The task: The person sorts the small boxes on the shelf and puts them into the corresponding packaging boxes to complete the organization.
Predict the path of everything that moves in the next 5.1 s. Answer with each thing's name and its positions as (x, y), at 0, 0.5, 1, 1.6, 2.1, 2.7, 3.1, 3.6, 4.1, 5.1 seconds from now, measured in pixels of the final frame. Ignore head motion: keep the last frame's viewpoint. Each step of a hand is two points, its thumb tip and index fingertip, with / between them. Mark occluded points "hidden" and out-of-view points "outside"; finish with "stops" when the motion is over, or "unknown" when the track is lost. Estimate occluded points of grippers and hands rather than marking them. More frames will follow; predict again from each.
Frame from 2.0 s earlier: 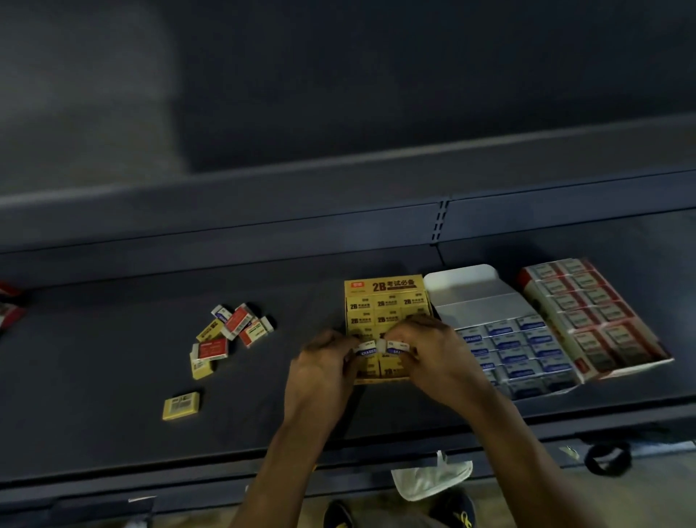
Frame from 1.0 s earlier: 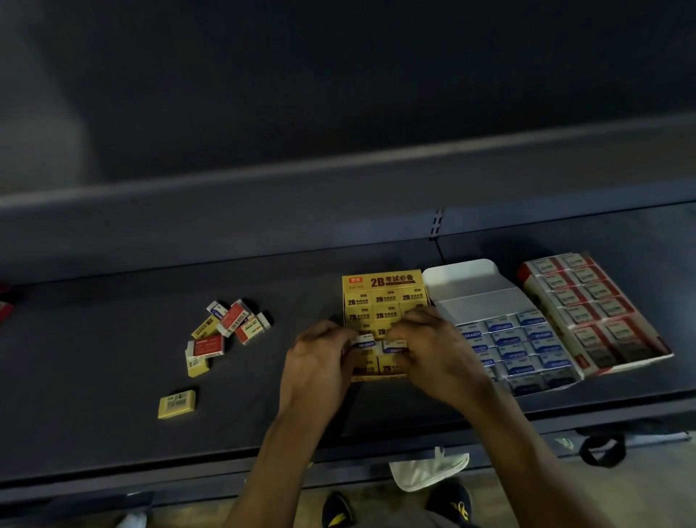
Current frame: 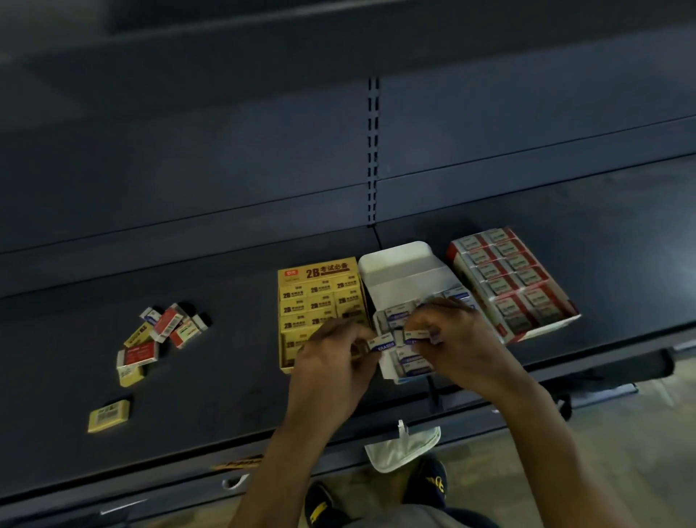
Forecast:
blue and white eraser: (381, 343) (409, 353) (410, 360) (411, 362) (403, 365) (422, 363) (435, 362) stops
blue and white eraser: (416, 336) (458, 350) (448, 354) (443, 356) (410, 357) hidden hidden hidden hidden hidden
yellow 2B eraser: (109, 416) (109, 416) (109, 416) (109, 416) (109, 416) (109, 416) (109, 416) (119, 411) (141, 397) (289, 361)
red and white eraser: (186, 332) (186, 332) (186, 332) (186, 332) (186, 332) (186, 332) (186, 332) (186, 332) (195, 346) (312, 336)
left hand: (379, 355)/(375, 338) (414, 366)/(410, 350) (405, 368)/(404, 350) (406, 368)/(405, 353) (407, 369)/(407, 351) (355, 366)/(358, 355) (253, 391)/(248, 368) (125, 432)/(121, 391) (151, 408)/(142, 388) (307, 370)/(300, 349)
right hand: (417, 345)/(409, 332) (455, 360)/(445, 346) (444, 365)/(433, 350) (439, 366)/(427, 355) (414, 359)/(412, 359) (386, 327)/(388, 332) (261, 376)/(263, 374) (191, 359)/(187, 341) (194, 350)/(189, 327) (305, 335)/(298, 319)

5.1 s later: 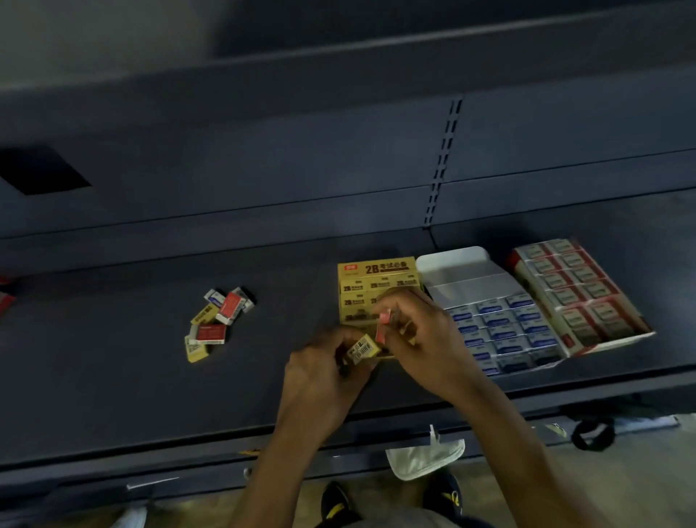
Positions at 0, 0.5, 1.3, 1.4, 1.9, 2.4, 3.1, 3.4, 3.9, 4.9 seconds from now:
yellow 2B eraser: (362, 349) (431, 328) (508, 314) (512, 316) (530, 333) (515, 328) (420, 336) (378, 354) (360, 332) hidden
red and white eraser: (384, 328) (470, 308) (582, 316) (578, 315) hidden hidden hidden hidden hidden hidden
left hand: (377, 361)/(370, 339) (437, 338)/(432, 318) (513, 323)/(502, 295) (519, 323)/(504, 284) (516, 324)/(512, 319) (488, 327)/(492, 319) (407, 335)/(404, 326) (369, 352)/(366, 324) (334, 354)/(328, 329) (222, 358)/(212, 320)
right hand: (377, 327)/(372, 310) (470, 321)/(457, 290) (585, 324)/(564, 307) (583, 323)/(565, 308) (573, 320)/(561, 302) (513, 332)/(509, 320) (411, 359)/(419, 330) (388, 369)/(363, 328) (369, 340)/(363, 318) (260, 344)/(251, 324)

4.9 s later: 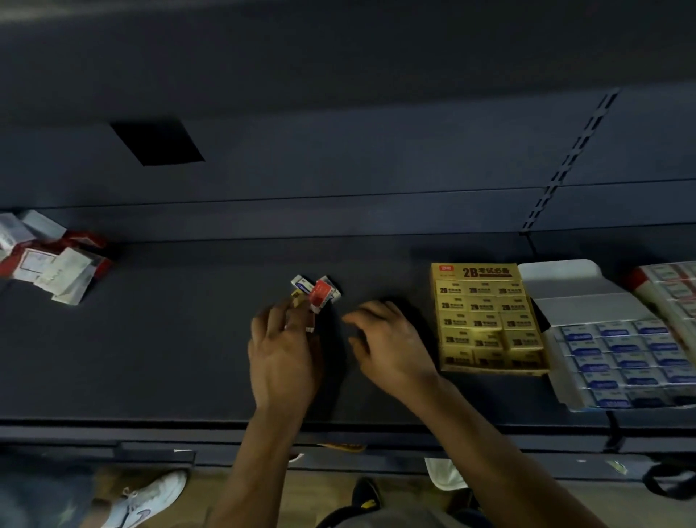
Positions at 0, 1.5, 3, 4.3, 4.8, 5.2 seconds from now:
red and white eraser: (308, 321) (420, 316) outside hidden hidden hidden
red and white eraser: (320, 294) (461, 306) outside hidden hidden hidden
left hand: (311, 347)/(304, 307) (402, 301)/(415, 294) outside outside (591, 334)/(591, 299) (437, 326)/(430, 294)
right hand: (353, 338)/(344, 316) (478, 299)/(458, 289) outside outside (632, 337)/(621, 314) (480, 335)/(466, 311)

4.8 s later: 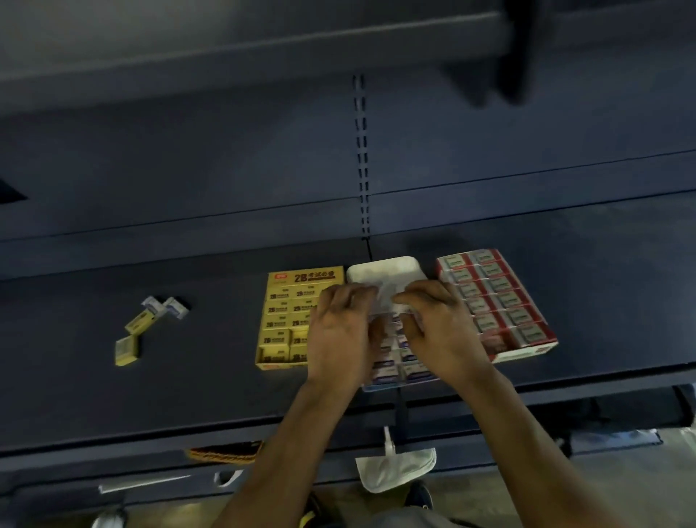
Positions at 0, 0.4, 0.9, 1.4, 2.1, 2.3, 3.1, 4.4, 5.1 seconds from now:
yellow 2B eraser: (140, 322) (140, 322) (140, 322) (149, 323) (224, 321) (250, 325) (306, 320) (347, 331) (295, 326)
blue and white eraser: (176, 308) (176, 308) (176, 308) (181, 308) (270, 312) (304, 314) (377, 329) hidden hidden
left hand: (375, 321)/(373, 291) (249, 329)/(244, 300) (146, 328)/(139, 316) (148, 328)/(148, 316) (228, 335)/(226, 314) (256, 338)/(256, 317) (311, 332)/(308, 309) (356, 343)/(358, 306) (280, 325)/(291, 326)
right hand: (408, 320)/(398, 300) (279, 332)/(268, 312) (175, 319)/(179, 308) (187, 309)/(188, 306) (267, 315)/(264, 299) (301, 318)/(299, 304) (378, 334)/(371, 324) (395, 342)/(388, 344) (299, 339)/(296, 312)

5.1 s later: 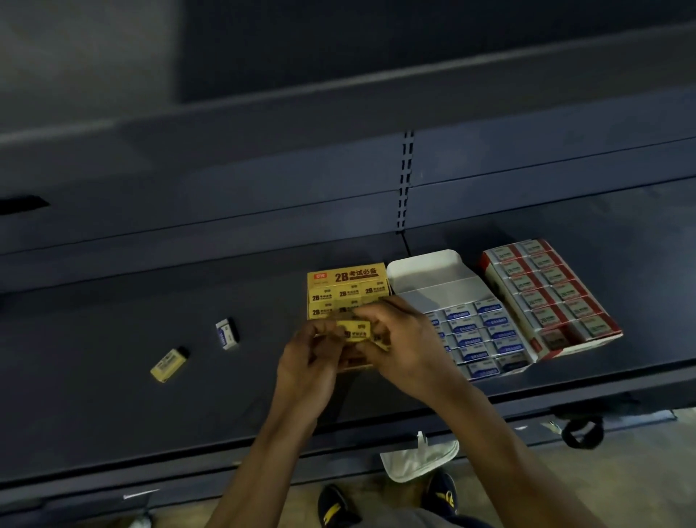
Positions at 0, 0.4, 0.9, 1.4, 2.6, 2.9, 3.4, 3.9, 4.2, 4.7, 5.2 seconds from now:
yellow 2B eraser: (167, 365) (167, 365) (167, 365) (167, 365) (173, 360) (194, 357) (307, 340) (417, 336) (455, 334) (459, 345) (458, 349)
blue and white eraser: (226, 334) (226, 334) (226, 334) (226, 334) (233, 326) (240, 335) (348, 331) (445, 331) (484, 329) (507, 355) (500, 362)
left hand: (336, 330)/(347, 330) (308, 346)/(320, 341) (299, 353)/(306, 349) (295, 357)/(305, 350) (175, 377)/(162, 368) (198, 372)/(190, 350) (301, 345)/(303, 330) (400, 331)/(414, 320) (454, 343)/(471, 320) (463, 357)/(456, 328) (459, 359)/(458, 335)
right hand: (357, 344)/(351, 316) (346, 329)/(341, 306) (349, 337)/(345, 313) (351, 339)/(347, 318) (212, 335)/(225, 316) (226, 338)/(222, 327) (337, 340)/(330, 324) (448, 342)/(436, 325) (488, 338)/(475, 320) (517, 361)/(500, 343) (515, 351)/(505, 348)

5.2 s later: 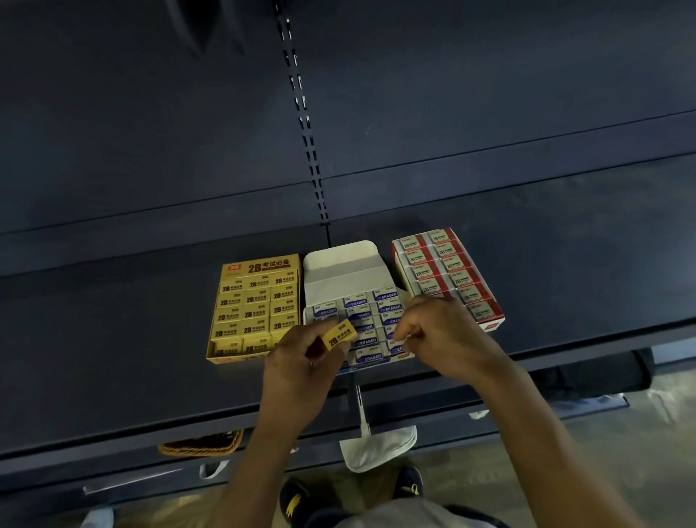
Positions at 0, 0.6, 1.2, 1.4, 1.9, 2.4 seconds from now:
yellow 2B eraser: (339, 334) (275, 335) (268, 337) (270, 336) (277, 342) hidden
left hand: (344, 343)/(341, 320) (284, 350)/(281, 323) (283, 351)/(286, 332) (282, 352)/(286, 337) (287, 364)/(283, 349) (306, 350)/(303, 334)
right hand: (400, 336)/(393, 333) (359, 322)/(354, 313) (337, 317)/(337, 312) (351, 310)/(348, 302) (323, 330)/(340, 292) (379, 305)/(381, 280)

